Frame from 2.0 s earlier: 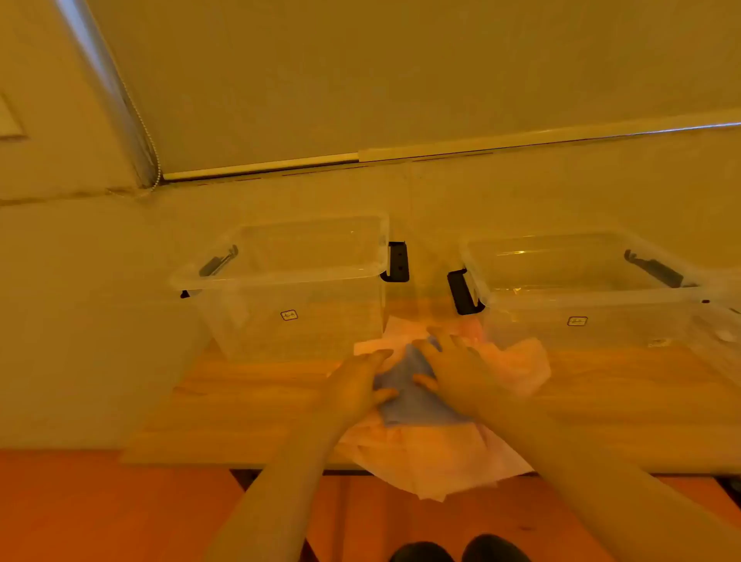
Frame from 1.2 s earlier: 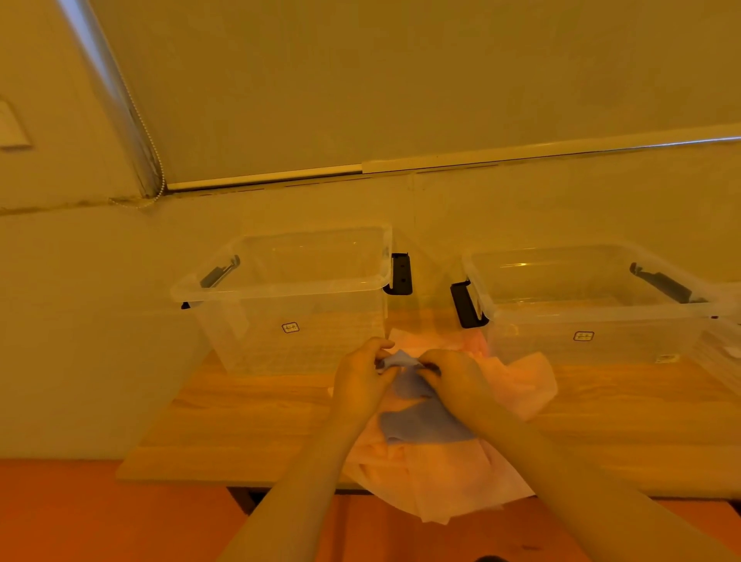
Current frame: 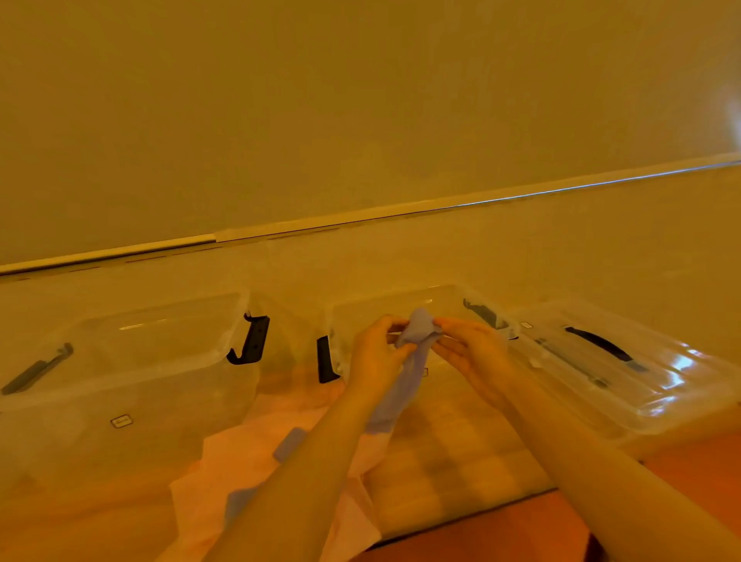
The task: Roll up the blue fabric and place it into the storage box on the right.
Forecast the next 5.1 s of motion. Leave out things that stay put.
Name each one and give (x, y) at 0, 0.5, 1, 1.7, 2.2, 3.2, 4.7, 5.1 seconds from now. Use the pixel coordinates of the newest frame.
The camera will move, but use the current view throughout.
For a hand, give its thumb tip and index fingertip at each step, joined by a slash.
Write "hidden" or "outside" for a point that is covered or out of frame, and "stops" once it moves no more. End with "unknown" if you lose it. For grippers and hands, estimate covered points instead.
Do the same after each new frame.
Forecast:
bunch of blue fabric bands: (405, 371) (444, 409) (424, 437) stops
blue fabric band: (276, 466) (276, 466) (276, 466) (312, 478) (311, 462) (459, 378) (426, 438) (426, 438)
left hand: (412, 340)/(408, 324) (437, 402)/(435, 378) (355, 410)/(354, 388) (300, 475)/(298, 440) (303, 434)/(301, 415) (445, 351)/(440, 336) (310, 443)/(305, 426) (334, 448)/(331, 425)
right hand: (438, 325)/(432, 321) (475, 382)/(467, 377) (415, 394)/(413, 381) (330, 470)/(330, 436) (341, 429)/(344, 402) (481, 355)/(485, 333) (419, 423)/(429, 404) (444, 436)/(448, 417)

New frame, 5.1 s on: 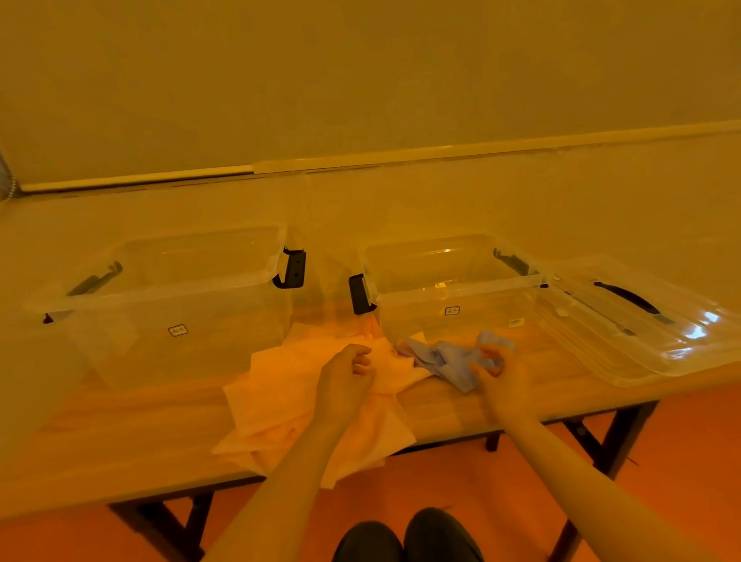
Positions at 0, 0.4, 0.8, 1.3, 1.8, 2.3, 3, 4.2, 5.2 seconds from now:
blue fabric band: (461, 364) (473, 361) (476, 360) (464, 346) (457, 316) (396, 270) (353, 285) (377, 293) (363, 297)
left hand: (371, 367)/(369, 347) (452, 368)/(449, 344) (455, 370)/(452, 350) (450, 352)/(442, 329) (440, 276)/(432, 249) (398, 183)/(395, 170) (345, 181)/(346, 183) (346, 201)/(359, 195) (349, 216)/(353, 211)
right hand: (474, 364)/(479, 349) (484, 375)/(492, 361) (483, 368)/(484, 368) (480, 336)/(476, 336) (460, 263)/(459, 261) (413, 173)/(411, 166) (367, 194)/(370, 183) (378, 199)/(378, 193) (374, 219)/(372, 209)

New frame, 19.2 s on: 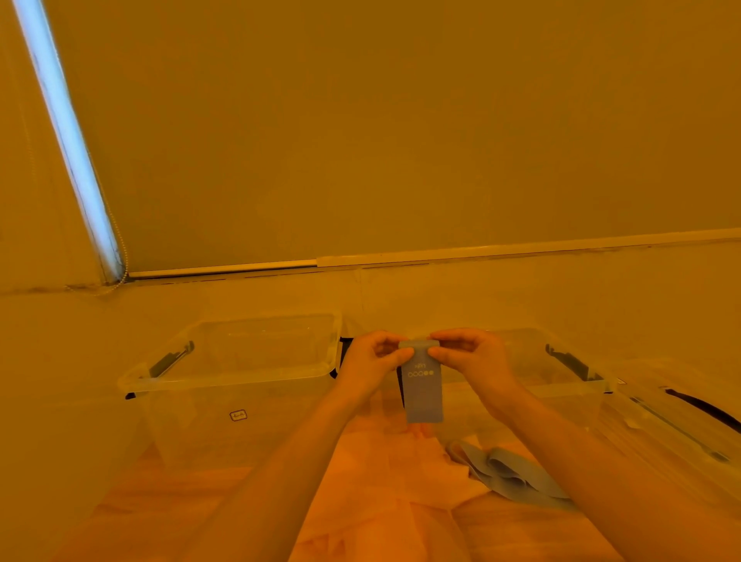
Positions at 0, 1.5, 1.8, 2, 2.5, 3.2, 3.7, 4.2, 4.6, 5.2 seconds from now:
blue fabric band: (421, 380) (418, 373) (421, 371) (417, 366) (413, 368) (409, 366) (416, 360) stops
left hand: (411, 349)/(408, 339) (413, 352)/(412, 339) (416, 351)/(412, 342) (415, 349)/(412, 339) (412, 358)/(407, 342) (410, 358)/(405, 345) (416, 359)/(409, 346) (414, 360)/(410, 343) (411, 361)/(408, 345) (406, 365)/(407, 344)
right hand: (429, 350)/(431, 335) (430, 349)/(430, 338) (432, 355)/(432, 341) (431, 352)/(433, 343) (426, 354)/(428, 342) (423, 360)/(426, 347) (426, 361)/(427, 345) (430, 353)/(431, 345) (427, 355)/(441, 351) (428, 354)/(431, 348)

